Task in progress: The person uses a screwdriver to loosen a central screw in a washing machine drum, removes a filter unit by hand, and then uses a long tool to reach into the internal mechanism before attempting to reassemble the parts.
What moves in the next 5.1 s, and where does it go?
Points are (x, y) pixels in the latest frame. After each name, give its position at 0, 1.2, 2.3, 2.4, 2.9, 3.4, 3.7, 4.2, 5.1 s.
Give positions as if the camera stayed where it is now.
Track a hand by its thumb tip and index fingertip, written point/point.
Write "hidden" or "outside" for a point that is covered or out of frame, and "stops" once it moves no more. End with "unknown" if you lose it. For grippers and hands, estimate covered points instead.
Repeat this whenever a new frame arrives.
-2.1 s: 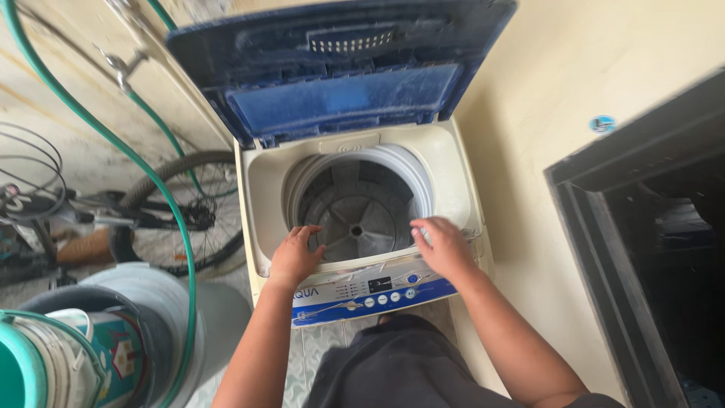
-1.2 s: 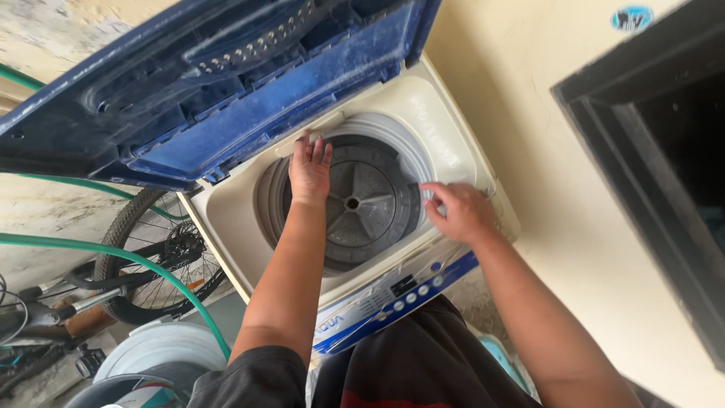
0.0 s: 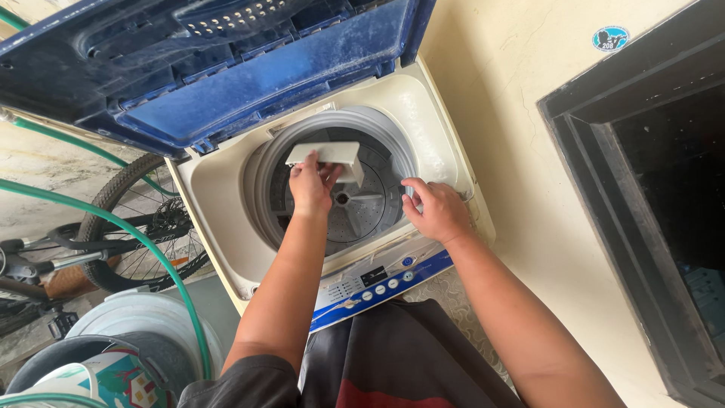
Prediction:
white plastic detergent drawer: (326, 161) (317, 198) (407, 349) (391, 358) outside outside stops
left hand: (311, 152)/(312, 158) (299, 215)/(302, 209) (385, 327)/(396, 328) (388, 355)/(402, 353) outside/(370, 405) (353, 386)/(355, 379) (372, 406)/(384, 406) (339, 255)/(343, 244) (332, 103)/(321, 71)
right hand: (404, 198)/(405, 185) (402, 203)/(399, 193) (399, 395)/(406, 398) (386, 399)/(392, 402) outside outside outside (404, 332)/(407, 318) (384, 215)/(394, 206)

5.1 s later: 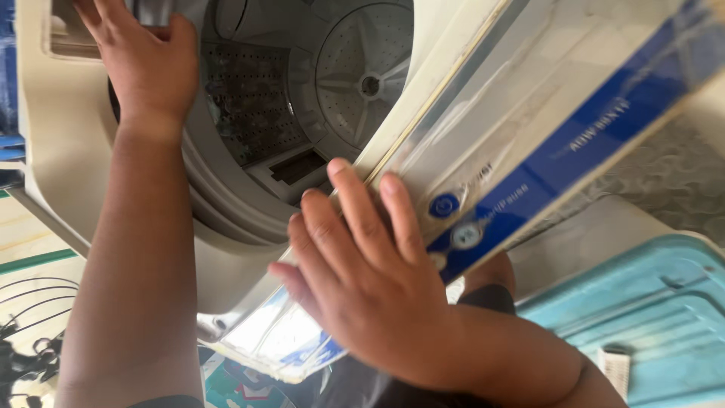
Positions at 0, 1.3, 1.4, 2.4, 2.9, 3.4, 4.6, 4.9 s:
long screwdriver with blue and black handle: (586, 378) (586, 378) (586, 378) (586, 378) (586, 378) (586, 378) (591, 320) (484, 285)
left hand: (171, 36)/outside outside outside outside (323, 226)/(329, 215) outside outside (186, 208)/(207, 129)
right hand: (269, 267)/(305, 219) (272, 276)/(305, 228) (272, 274)/(306, 225) (271, 279)/(308, 240) (362, 344)/(370, 328) (530, 353)/(531, 345) (530, 367)/(540, 364) outside

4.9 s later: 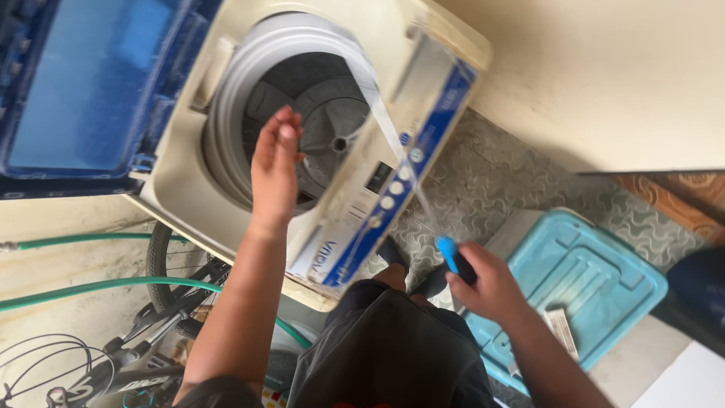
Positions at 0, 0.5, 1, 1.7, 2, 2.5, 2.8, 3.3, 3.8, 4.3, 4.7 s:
long screwdriver with blue and black handle: (420, 195) (306, 140) (326, 125) (320, 120) (319, 119) (319, 119) (321, 118) (319, 114) (290, 120) (294, 125) (284, 137)
left hand: (287, 127)/(287, 110) (240, 94)/(249, 84) (228, 98)/(237, 115) (221, 95)/(231, 100) (221, 94)/(230, 100) (220, 97)/(227, 96) (222, 92)/(229, 92) (224, 85)/(235, 89) (234, 97)/(242, 89) (240, 100)/(253, 90) (237, 105)/(251, 98)
right hand: (453, 273)/(459, 254) (356, 192)/(365, 179) (363, 147)/(354, 126) (360, 142)/(353, 121) (359, 139)/(353, 120) (357, 137)/(354, 119) (359, 140)/(352, 120) (361, 139)/(350, 119) (326, 149)/(317, 122) (320, 153)/(312, 129) (306, 171)/(298, 141)

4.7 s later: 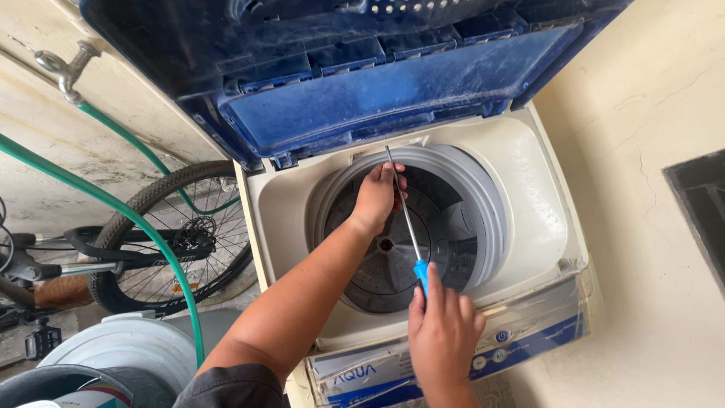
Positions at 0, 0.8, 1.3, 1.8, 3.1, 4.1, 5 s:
left hand: (388, 165)/(402, 171) (398, 171)/(412, 179) (395, 165)/(409, 173) (400, 138)/(408, 135) (385, 131)/(392, 129) stops
right hand: (416, 293)/(433, 267) (433, 277)/(437, 284) (430, 282)/(439, 288) (433, 281)/(443, 287) (429, 269)/(432, 274) (425, 270)/(444, 280) (428, 277)/(449, 269)

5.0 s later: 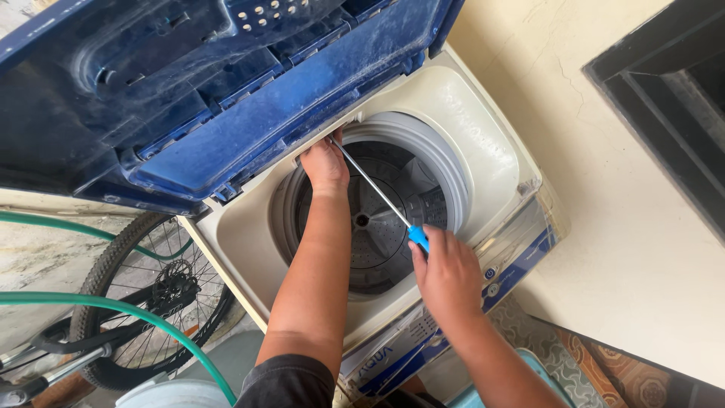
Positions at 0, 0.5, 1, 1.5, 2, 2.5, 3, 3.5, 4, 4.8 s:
right hand: (410, 244)/(426, 228) (418, 246)/(436, 245) (427, 244)/(442, 238) (415, 249)/(425, 245) (419, 253)/(426, 246) (416, 257)/(427, 255) (420, 257)/(430, 254) (425, 250)/(434, 251) (415, 246)/(424, 240) (417, 245)/(423, 230)

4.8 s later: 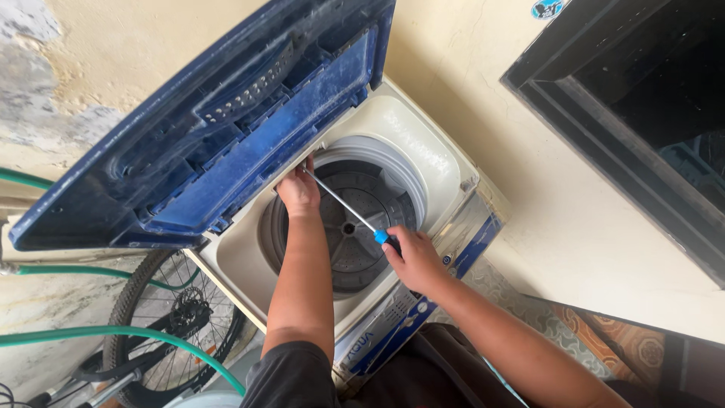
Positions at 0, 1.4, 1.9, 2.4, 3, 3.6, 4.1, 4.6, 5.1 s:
left hand: (287, 157)/(288, 150) (329, 198)/(336, 192) (325, 196)/(333, 190) (320, 196)/(326, 187) (318, 196)/(325, 185) (325, 197)/(330, 188) (295, 173)/(288, 168) (289, 167)/(287, 160) (287, 164)/(285, 157)
right hand: (384, 248)/(389, 235) (383, 265)/(396, 246) (392, 275)/(405, 253) (386, 273)/(397, 250) (389, 265)/(399, 246) (385, 272)/(394, 252) stops

